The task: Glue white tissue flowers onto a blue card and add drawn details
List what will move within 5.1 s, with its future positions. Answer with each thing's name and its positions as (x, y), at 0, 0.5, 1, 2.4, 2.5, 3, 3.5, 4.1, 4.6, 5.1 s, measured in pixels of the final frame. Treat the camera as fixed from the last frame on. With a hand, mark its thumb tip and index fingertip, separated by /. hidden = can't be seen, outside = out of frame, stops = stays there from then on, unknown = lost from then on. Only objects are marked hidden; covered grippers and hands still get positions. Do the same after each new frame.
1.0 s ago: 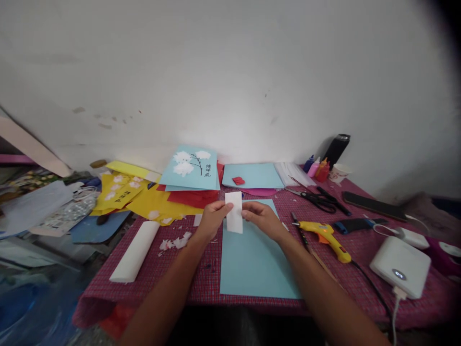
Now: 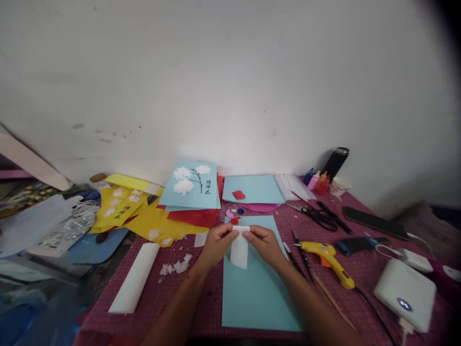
folded white tissue strip: (240, 247) (258, 322) outside outside outside outside (233, 300) (234, 299) (237, 292) (243, 290)
black-handled scissors: (314, 215) (314, 215) (314, 215) (314, 215) (314, 215) (314, 215) (314, 215) (323, 210) outside outside
left hand: (238, 231)/(240, 234) (243, 345)/outside outside/(236, 334) outside outside (242, 340)/(247, 338) (232, 279)/(233, 283) (233, 281)/(235, 278) (239, 274)/(240, 273) (255, 290)/(253, 260)
right hand: (244, 231)/(241, 236) (282, 331)/(260, 315) outside outside outside outside (321, 221)/(316, 212) (334, 218)/(330, 210) outside/(308, 344) outside

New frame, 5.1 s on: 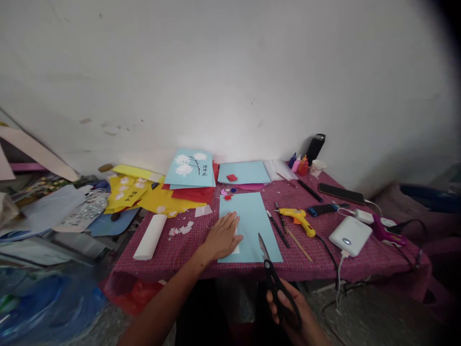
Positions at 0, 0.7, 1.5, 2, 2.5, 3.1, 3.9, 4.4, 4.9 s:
folded white tissue strip: (233, 241) (231, 235) (231, 235) (231, 235) (231, 239) (234, 220) (226, 230) (231, 238) (231, 238)
black-handled scissors: (274, 281) (280, 288) (262, 285) (264, 281) (265, 283) (267, 285) (257, 290) (258, 293) (262, 299)
left hand: (241, 239)/(241, 220) (229, 242)/(231, 226) unknown
right hand: (279, 292)/(269, 282) (289, 302)/(276, 288) (272, 298)/(266, 292) (270, 295)/(262, 294) (271, 296)/(260, 294) (272, 298)/(260, 291) (273, 307)/(252, 291) (268, 308)/(251, 298) (272, 311)/(255, 304)

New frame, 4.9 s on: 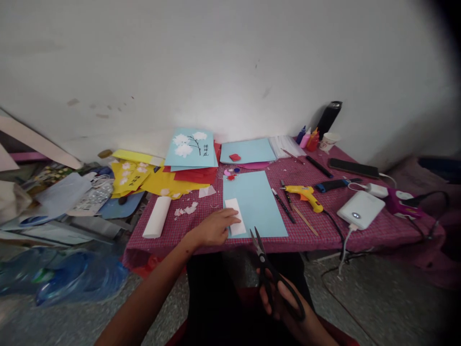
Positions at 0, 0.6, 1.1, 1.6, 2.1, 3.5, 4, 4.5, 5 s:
folded white tissue strip: (236, 216) (237, 216) (240, 226) (239, 227) (242, 225) (243, 231) (242, 232) (244, 234) (246, 234)
black-handled scissors: (268, 270) (267, 271) (267, 266) (270, 268) (272, 270) (271, 274) (268, 278) (274, 277) (275, 277)
left hand: (226, 230)/(241, 223) (236, 221)/(241, 220) (236, 233)/(243, 233) (240, 240)/(255, 252) (253, 243)/(258, 249) (252, 247)/(259, 252) (250, 245)/(253, 248) (255, 249)/(257, 251) (259, 240)/(260, 246)
right hand: (277, 280)/(260, 274) (278, 278)/(257, 276) (279, 271)/(255, 271) (281, 276)/(262, 277) (283, 277)/(265, 277) (280, 283)/(262, 282) (278, 291)/(263, 284) (284, 284)/(263, 283) (285, 283)/(265, 283)

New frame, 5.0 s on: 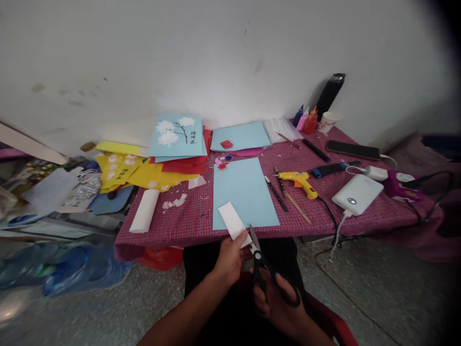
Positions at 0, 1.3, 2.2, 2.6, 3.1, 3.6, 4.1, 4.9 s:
folded white tissue strip: (235, 225) (232, 228) (230, 233) (231, 234) (236, 241) (234, 240) (236, 244) (237, 250)
black-handled scissors: (264, 266) (260, 266) (257, 266) (258, 268) (258, 265) (256, 265) (256, 261) (259, 269)
left hand: (248, 231)/(250, 236) (243, 239)/(245, 246) (240, 244)/(244, 247) (231, 236)/(236, 238) (237, 242)/(242, 246) (236, 243)/(241, 245) (240, 248)/(245, 250) (233, 239)/(234, 232)
right hand: (274, 272)/(254, 272) (271, 273)/(253, 275) (266, 272)/(251, 279) (266, 274)/(251, 280) (265, 268)/(247, 273) (261, 271)/(250, 276) (263, 266)/(248, 269) (267, 280)/(252, 280)

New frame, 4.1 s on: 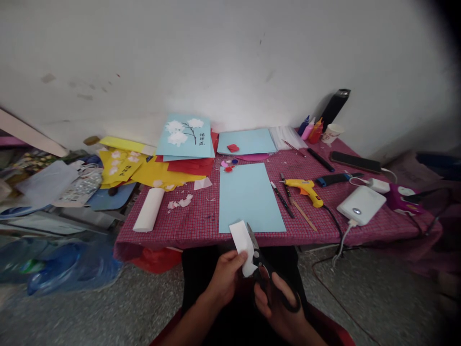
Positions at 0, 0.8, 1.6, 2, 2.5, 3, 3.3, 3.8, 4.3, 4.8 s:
folded white tissue strip: (244, 248) (246, 254) (250, 259) (249, 259) (250, 262) (251, 263) (249, 264) (245, 261) (239, 259) (244, 275)
black-handled scissors: (264, 266) (267, 275) (268, 273) (268, 273) (268, 275) (269, 277) (266, 277) (273, 267) (262, 199) (262, 200)
left hand: (248, 253)/(252, 254) (243, 242)/(242, 236) (244, 243)/(243, 233) (238, 235)/(243, 234) (240, 237)/(245, 235) (240, 239)/(246, 237) (238, 239)/(244, 237) (236, 240)/(241, 237) (231, 242)/(238, 239) (238, 249)/(246, 250)
right hand: (271, 272)/(255, 274) (277, 287)/(260, 286) (277, 281)/(259, 296) (277, 283)/(257, 289) (274, 287)/(260, 300) (275, 288)/(265, 309) (271, 293)/(258, 295) (283, 280)/(264, 265) (266, 213)/(267, 207) (242, 253)/(246, 254)

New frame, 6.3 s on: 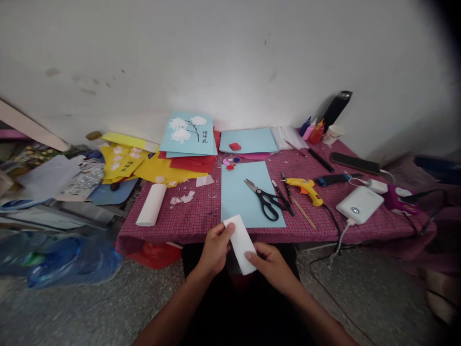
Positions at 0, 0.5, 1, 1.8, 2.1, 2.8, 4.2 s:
folded white tissue strip: (241, 244) (241, 242) (241, 233) (242, 219) (247, 226) (253, 241) (248, 242)
left hand: (235, 224)/(238, 225) (232, 222)/(234, 222) (228, 222)/(229, 224) (230, 208)/(230, 211) (242, 214)/(243, 221) (246, 230)/(248, 235) (249, 235)/(247, 240)
right hand: (246, 253)/(245, 258) (251, 251)/(253, 261) (260, 238)/(258, 245) (274, 228)/(269, 236) (264, 231)/(264, 223) (259, 226)/(256, 234) (257, 234)/(256, 239)

